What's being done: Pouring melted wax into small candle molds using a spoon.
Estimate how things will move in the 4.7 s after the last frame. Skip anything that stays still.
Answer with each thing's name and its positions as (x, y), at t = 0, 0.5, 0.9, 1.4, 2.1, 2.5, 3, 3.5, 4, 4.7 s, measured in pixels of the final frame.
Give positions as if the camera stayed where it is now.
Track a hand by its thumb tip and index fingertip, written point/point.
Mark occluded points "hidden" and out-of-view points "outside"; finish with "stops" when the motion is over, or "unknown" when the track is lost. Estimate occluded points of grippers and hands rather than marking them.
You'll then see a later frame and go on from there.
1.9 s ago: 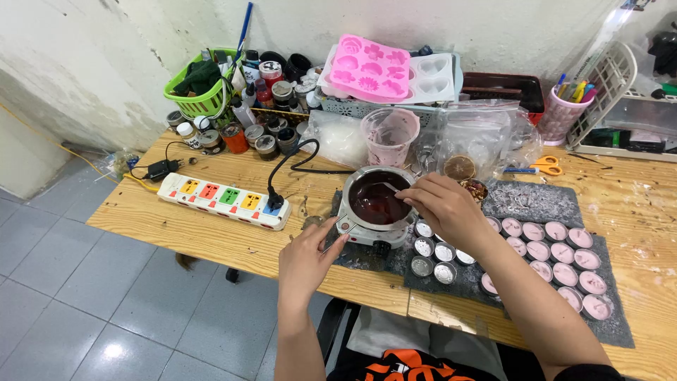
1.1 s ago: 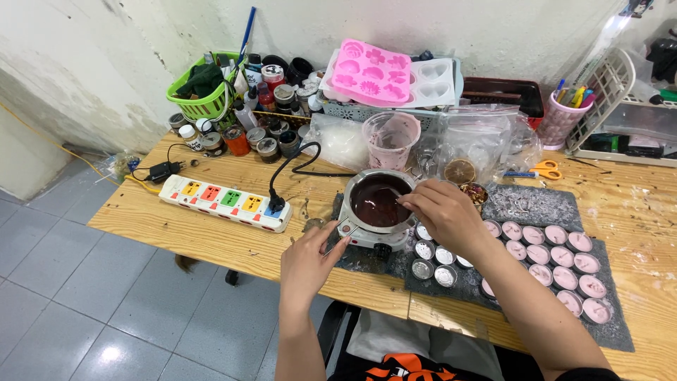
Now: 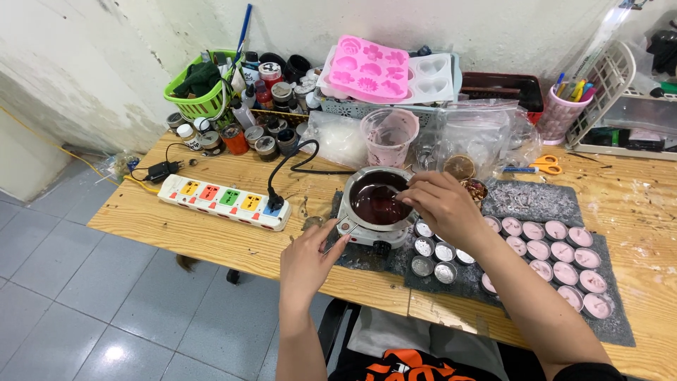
right hand: (407, 202)/(402, 195) (405, 201)/(402, 194) (411, 198)/(409, 195) (412, 198)/(412, 195) (404, 202)/(400, 195) (410, 197)/(409, 194) (413, 198)/(413, 192) (416, 199)/(417, 195) (417, 196)/(414, 192) (430, 174)/(419, 183)

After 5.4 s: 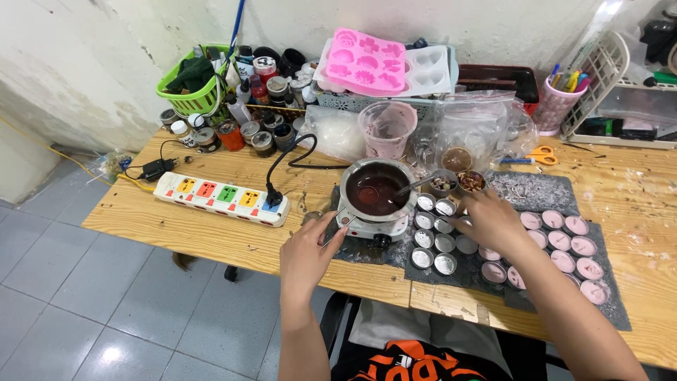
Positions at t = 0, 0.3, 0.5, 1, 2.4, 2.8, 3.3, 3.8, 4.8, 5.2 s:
metal tweezers: hidden (465, 214) (478, 165) hidden (397, 186) (398, 181) (406, 195) (436, 208) (438, 201) (440, 202)
small aluminum tealight cup: (367, 196) (367, 196) (367, 196) hidden (378, 193) (381, 193) (384, 206) (406, 203) stops
right hand: (452, 222)/(466, 207) (469, 222)/(474, 217) (485, 174)/(486, 163) (395, 198)/(387, 191) (408, 194)/(407, 192) (417, 177)/(412, 178) (429, 208)/(424, 202) (452, 219)/(453, 212) (455, 215)/(455, 207) (456, 214)/(456, 207)

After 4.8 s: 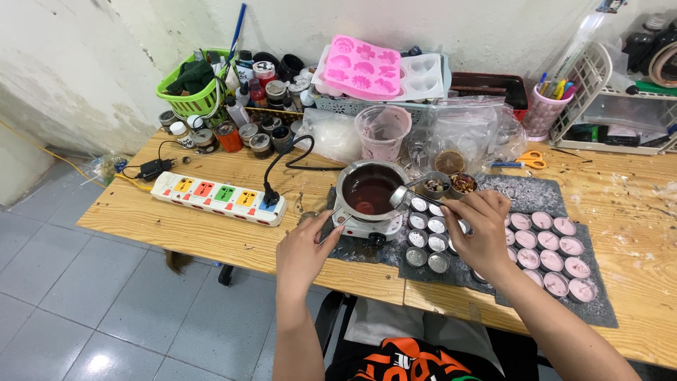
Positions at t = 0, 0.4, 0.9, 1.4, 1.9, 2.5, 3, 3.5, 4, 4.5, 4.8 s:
metal spoon: (415, 183) (415, 183) (415, 183) (415, 183) (415, 183) (415, 183) (415, 183) (415, 183) (415, 183) (412, 185) (386, 176)
metal tweezers: (427, 199) (429, 199) (432, 199) (434, 199) (483, 191) (474, 243) (505, 214) (474, 214) (446, 220) (452, 242) (452, 242)
small aluminum tealight cup: (399, 197) (398, 197) (400, 197) (401, 199) (443, 196) (461, 262) stops
right hand: (443, 212)/(443, 204) (444, 211)/(444, 204) (447, 211)/(447, 204) (448, 209)/(448, 203) (501, 200)/(500, 191) (495, 255)/(482, 250) (521, 228)/(514, 222) (475, 221)/(481, 216) (446, 230)/(460, 232) (412, 193)/(410, 173) (397, 176)/(391, 172)

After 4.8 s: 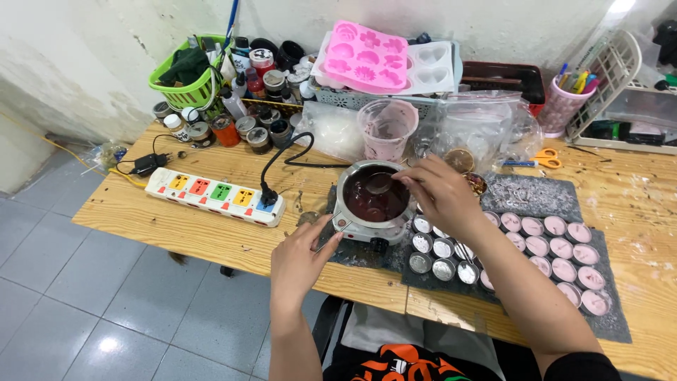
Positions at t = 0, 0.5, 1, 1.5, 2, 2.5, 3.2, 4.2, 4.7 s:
metal spoon: (394, 181) (408, 192) (403, 174) (393, 188) (390, 187) (399, 187) (398, 178) (392, 193) (394, 187)
right hand: (405, 182)/(399, 177) (420, 175)/(410, 183) (424, 174)/(417, 173) (406, 196)/(403, 190) (407, 198)/(404, 193) (417, 192)/(412, 186) (419, 182)/(413, 177) (411, 192)/(406, 191) (405, 195)/(401, 190)

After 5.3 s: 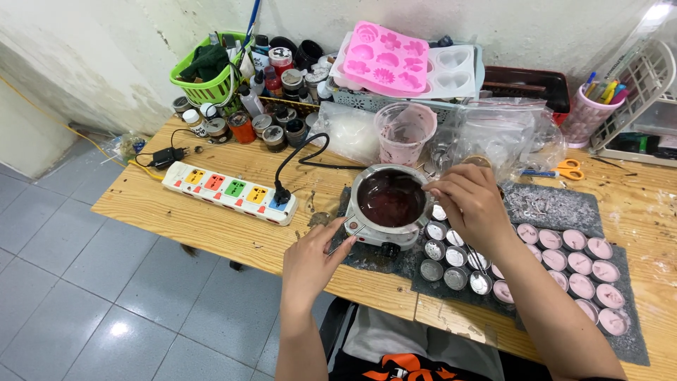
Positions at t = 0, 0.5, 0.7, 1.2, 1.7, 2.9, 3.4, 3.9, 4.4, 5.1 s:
right hand: (433, 192)/(428, 186) (446, 176)/(433, 182) (452, 172)/(438, 177) (428, 193)/(422, 189) (437, 182)/(427, 188) (461, 168)/(449, 172) (441, 183)/(430, 192) (461, 173)/(449, 173) (448, 180)/(435, 188) (460, 169)/(445, 177)

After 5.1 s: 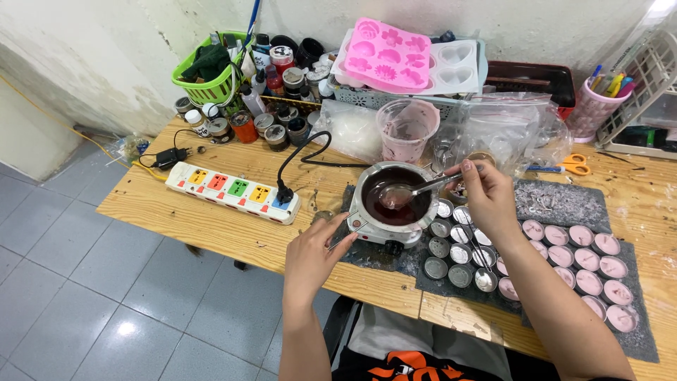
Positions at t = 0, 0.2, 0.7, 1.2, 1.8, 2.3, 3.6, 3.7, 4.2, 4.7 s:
right hand: (464, 165)/(449, 174) (461, 167)/(448, 175) (452, 171)/(442, 175) (458, 168)/(444, 179) (473, 162)/(457, 170) (470, 165)/(456, 170) (475, 161)/(459, 171) (475, 161)/(459, 170) (474, 164)/(459, 171) (449, 173)/(438, 184)

